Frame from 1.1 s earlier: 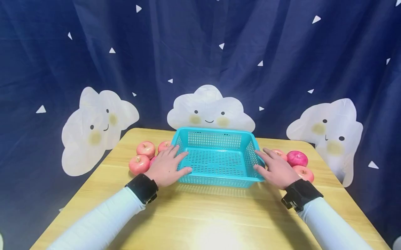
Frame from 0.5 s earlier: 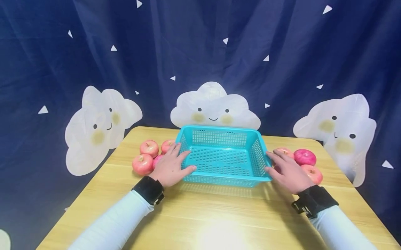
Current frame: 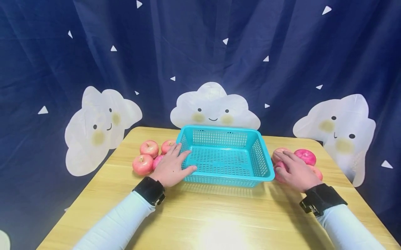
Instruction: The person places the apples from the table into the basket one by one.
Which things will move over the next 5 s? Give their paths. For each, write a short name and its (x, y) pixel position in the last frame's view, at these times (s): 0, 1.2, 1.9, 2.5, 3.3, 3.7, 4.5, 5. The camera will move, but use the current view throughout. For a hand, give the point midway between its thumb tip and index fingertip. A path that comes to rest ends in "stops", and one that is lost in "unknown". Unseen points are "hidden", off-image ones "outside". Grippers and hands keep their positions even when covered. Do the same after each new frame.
dark red apple: (281, 169) (281, 169) (282, 173) (282, 173) (279, 154) (273, 146) (236, 135) (215, 138)
right hand: (275, 161) (278, 169) (279, 169) (278, 169) (278, 152) (271, 143) (233, 134) (213, 138)

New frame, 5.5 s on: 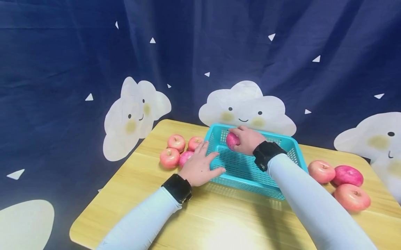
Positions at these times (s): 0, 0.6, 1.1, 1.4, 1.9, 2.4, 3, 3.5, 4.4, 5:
dark red apple: (234, 141) (225, 143) (219, 143) (218, 144) (218, 144) (218, 144) (219, 145) (219, 145) (222, 145) (224, 146)
right hand: (230, 139) (221, 141) (215, 144) (215, 144) (215, 144) (215, 144) (216, 145) (217, 144) (222, 143) (248, 147)

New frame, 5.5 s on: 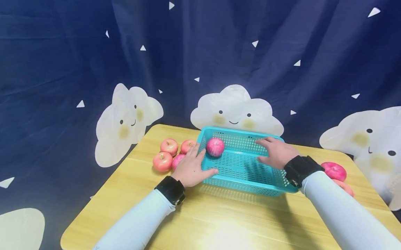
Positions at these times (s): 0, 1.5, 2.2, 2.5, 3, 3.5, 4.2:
right hand: (257, 151) (310, 165) (304, 165) (305, 165) (305, 168) (303, 169) (303, 165)

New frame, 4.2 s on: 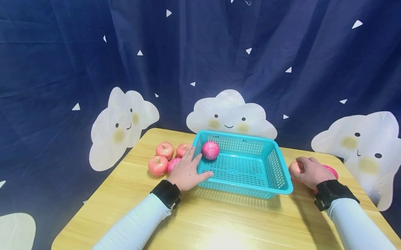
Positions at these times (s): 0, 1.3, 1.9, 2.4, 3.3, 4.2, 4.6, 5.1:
light pink apple: (297, 170) (290, 151) (276, 146) (261, 145) (238, 149) (233, 154) stops
right hand: (295, 167) (286, 148) (272, 143) (256, 143) (235, 147) (230, 154) stops

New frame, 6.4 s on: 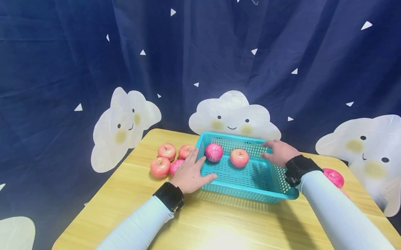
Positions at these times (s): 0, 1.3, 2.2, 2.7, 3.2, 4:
dark red apple: (333, 178) (333, 178) (333, 178) hidden hidden (320, 166)
right hand: (262, 151) (312, 172) unknown

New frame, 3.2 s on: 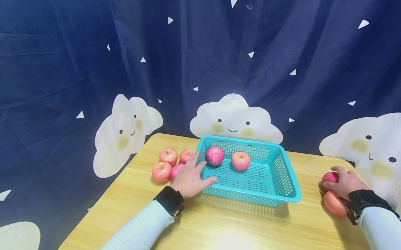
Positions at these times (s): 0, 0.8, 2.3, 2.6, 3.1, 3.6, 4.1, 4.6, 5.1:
dark red apple: hidden (323, 167) (276, 153) (271, 154) (264, 157) (262, 158) (261, 161) stops

